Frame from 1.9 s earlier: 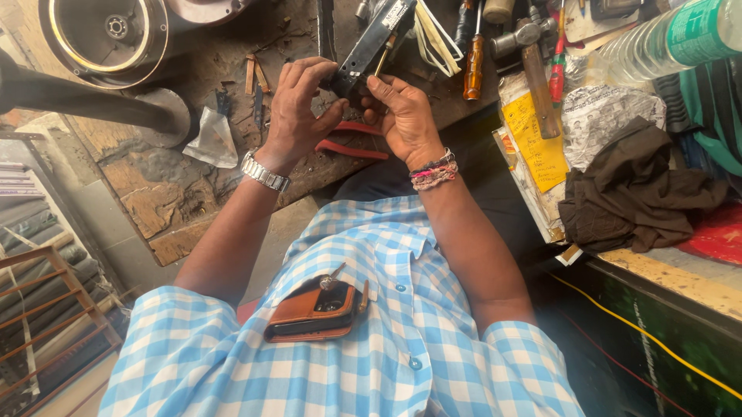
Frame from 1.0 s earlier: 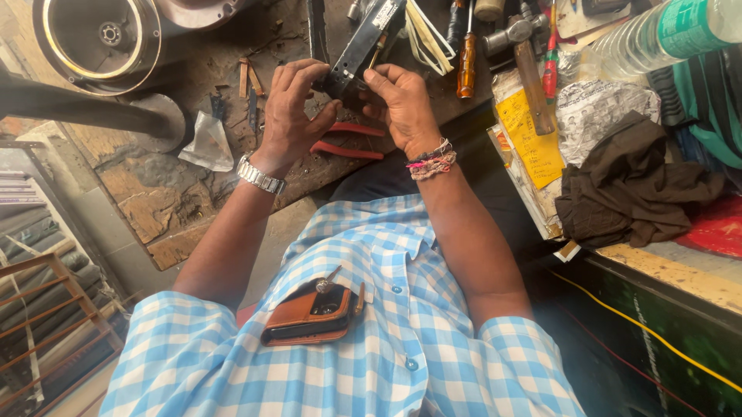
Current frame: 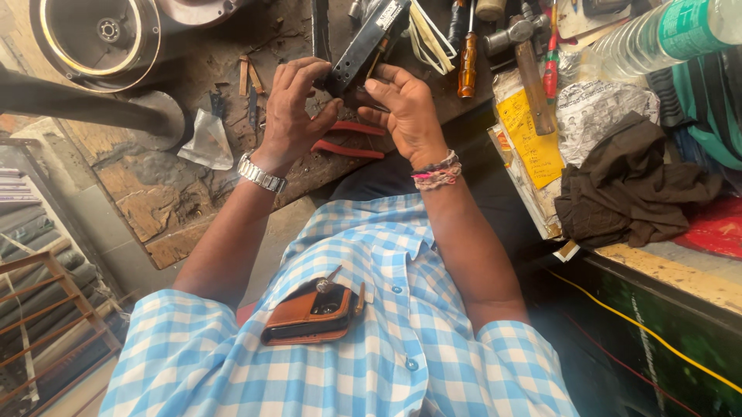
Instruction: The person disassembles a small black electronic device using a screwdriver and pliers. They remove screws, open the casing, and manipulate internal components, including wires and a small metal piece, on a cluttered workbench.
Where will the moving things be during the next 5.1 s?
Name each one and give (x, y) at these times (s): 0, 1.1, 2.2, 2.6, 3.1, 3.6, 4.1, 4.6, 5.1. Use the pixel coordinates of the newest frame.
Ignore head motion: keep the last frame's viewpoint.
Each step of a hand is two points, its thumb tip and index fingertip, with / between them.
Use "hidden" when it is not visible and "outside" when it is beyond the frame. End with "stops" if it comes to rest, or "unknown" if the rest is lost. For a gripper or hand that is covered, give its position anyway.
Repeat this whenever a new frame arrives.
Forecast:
brass rod assembly with copper strip and black end piece: (377, 56) (380, 61) (403, 74) (402, 82) (397, 90) (394, 90) (393, 88) (389, 92) (369, 68)
right hand: (375, 83)/(369, 71) (366, 84)/(365, 85) (392, 103)/(385, 100) (397, 121)/(386, 117) (392, 129)/(384, 124) (390, 125)/(386, 122) (390, 126)/(380, 122) (392, 129)/(390, 120) (432, 101)/(402, 96)

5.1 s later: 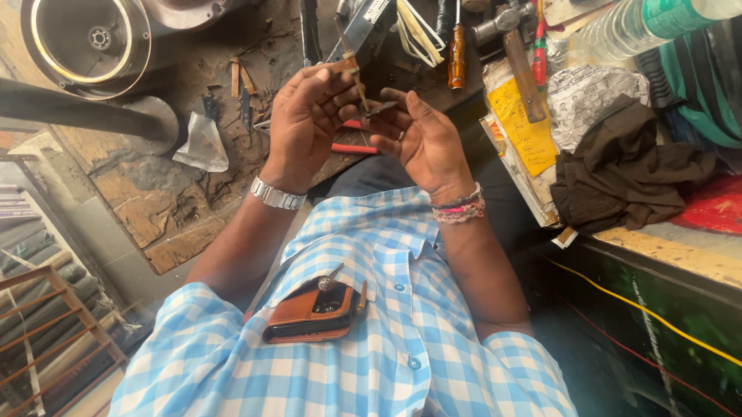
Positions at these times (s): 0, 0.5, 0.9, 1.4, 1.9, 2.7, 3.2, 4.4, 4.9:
brass rod assembly with copper strip and black end piece: (352, 66) (358, 67) (372, 76) (356, 85) (373, 104) (389, 86) (387, 86) (391, 99) (387, 92)
left hand: (322, 73)/(335, 69) (326, 74)/(335, 68) (340, 83)/(353, 78) (360, 94)/(370, 82) (370, 117)/(383, 103) (359, 102)/(363, 82) (359, 112)/(356, 89) (352, 143)/(355, 135) (377, 149)/(379, 132)
right hand: (417, 96)/(387, 92) (395, 113)/(401, 96) (388, 126)/(375, 109) (364, 135)/(376, 115) (401, 114)/(393, 106) (405, 112)/(402, 101) (412, 111)/(404, 101) (413, 117)/(403, 106) (390, 126)/(399, 101)

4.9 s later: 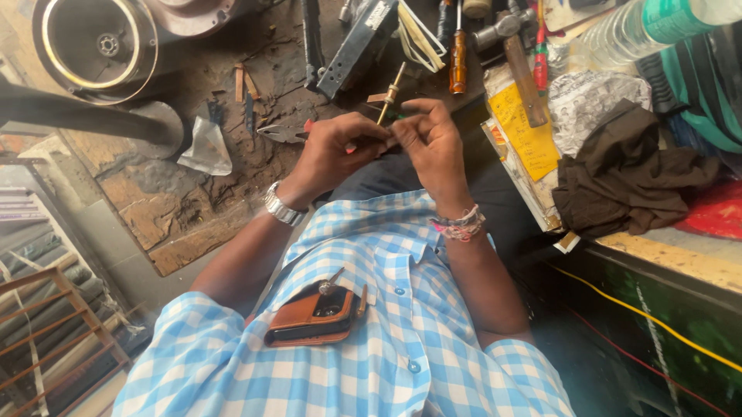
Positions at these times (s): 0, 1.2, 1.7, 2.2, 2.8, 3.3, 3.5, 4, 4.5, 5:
black metal device casing with hinged ribbed cover: (356, 45) (352, 50) (364, 53) (364, 54) (369, 51) (370, 51) (371, 53) (355, 54) (345, 48) (346, 47)
brass rod assembly with copper strip and black end piece: (391, 95) (400, 109) (413, 98) (418, 98) (415, 99) (412, 99) (410, 97) (416, 95) (411, 94) (402, 101)
left hand: (381, 151)/(383, 134) (316, 49)/(303, 59) (343, 65)/(316, 37) (342, 64)/(323, 41) (362, 72)/(333, 50) (355, 70)/(331, 49) (350, 66)/(327, 47) (326, 63)/(320, 48) (305, 57)/(289, 35) (395, 106)/(394, 100)
right hand: (394, 128)/(402, 104) (403, 128)/(408, 111) (417, 118)/(426, 101) (412, 120)/(421, 103) (409, 120)/(415, 104) (414, 116)/(421, 100) (428, 109)/(429, 95) (433, 108)/(437, 92) (425, 111)/(429, 94) (411, 119)/(416, 102)

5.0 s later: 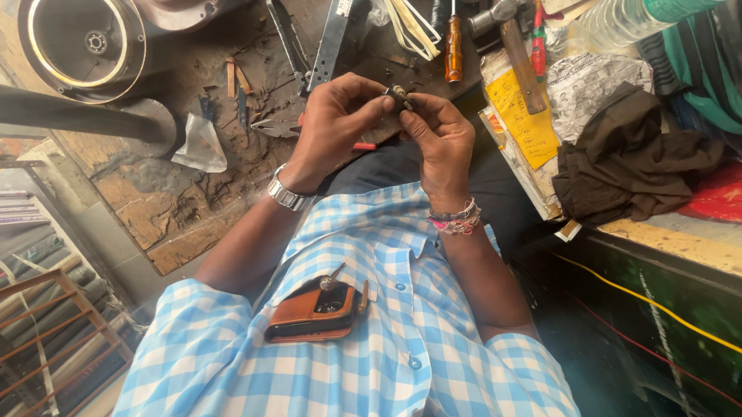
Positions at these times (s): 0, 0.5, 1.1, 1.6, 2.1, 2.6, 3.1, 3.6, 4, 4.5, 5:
brass rod assembly with copper strip and black end piece: (398, 96) (398, 100) (395, 106) (395, 107) (386, 103) (387, 109) (390, 104) (389, 105) (388, 105) (390, 107) (396, 93)
left hand: (390, 101)/(389, 95) (341, 67)/(344, 82) (384, 115)/(393, 88) (386, 118)/(383, 111) (378, 112)/(376, 104) (378, 107)/(380, 108) (294, 71)/(300, 92) (296, 78)/(295, 70) (305, 84)/(305, 74) (298, 73)/(291, 72) (326, 92)/(274, 42)

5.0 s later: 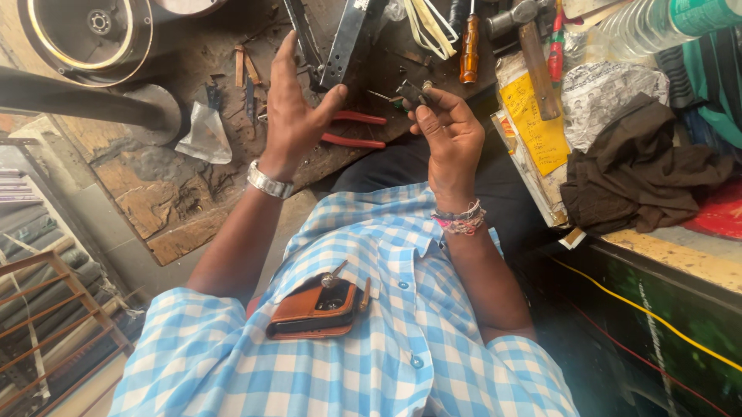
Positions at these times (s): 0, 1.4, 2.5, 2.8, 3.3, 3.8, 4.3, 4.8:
brass rod assembly with copper strip and black end piece: (410, 90) (410, 87) (400, 128) (400, 131) (401, 121) (401, 104) (405, 106) (407, 106)
left hand: (339, 86)/(288, 33) (376, 112)/(385, 104) (373, 116)/(380, 124) (372, 120)/(380, 124) (372, 130)/(381, 121) (393, 148)/(399, 132) (387, 146)/(395, 133) (381, 146)/(389, 129)
right hand: (420, 110)/(423, 91) (415, 117)/(408, 104) (402, 125)/(410, 119) (408, 124)/(414, 118) (412, 123)/(410, 110) (415, 124)/(409, 98) (404, 125)/(412, 83) (408, 116)/(418, 90)

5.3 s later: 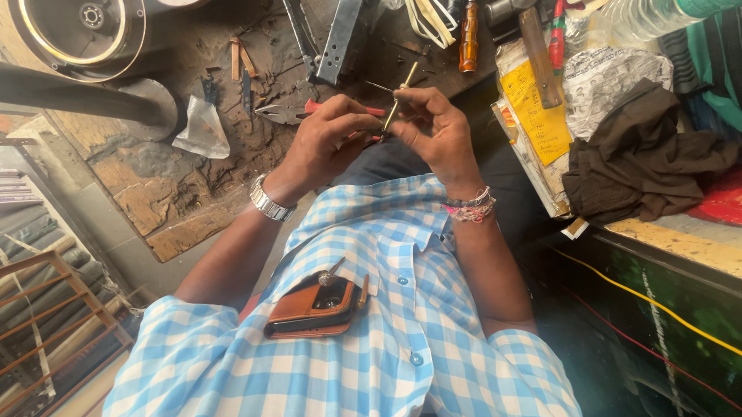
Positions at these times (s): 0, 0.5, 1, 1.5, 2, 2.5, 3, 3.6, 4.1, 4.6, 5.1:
black metal device casing with hinged ribbed cover: (345, 32) (345, 32) (345, 32) (356, 12) (339, 40) (348, 36) (335, 35) (335, 35) (348, 37) (342, 39) (335, 31)
brass rod assembly with copper strip and black end piece: (399, 98) (395, 97) (395, 108) (418, 103) (415, 79) (401, 73) (364, 85) (354, 91) (386, 82) (353, 62) (326, 42)
left hand: (366, 140)/(379, 125) (362, 133)/(371, 117) (358, 123)/(366, 113) (354, 25)/outside (320, 42)/(303, 2) (333, 51)/(313, 7) (359, 121)/(366, 104) (367, 121)/(368, 117) outside (312, 16)/outside (304, 16)/outside
right hand: (395, 125)/(397, 95) (380, 142)/(384, 102) (392, 122)/(387, 113) (415, 115)/(412, 103) (411, 91)/(408, 78) (397, 88)/(388, 80) (369, 90)/(375, 81) (370, 94)/(373, 82) (404, 82)/(405, 75) (363, 58)/(365, 52) (333, 37)/(337, 32)

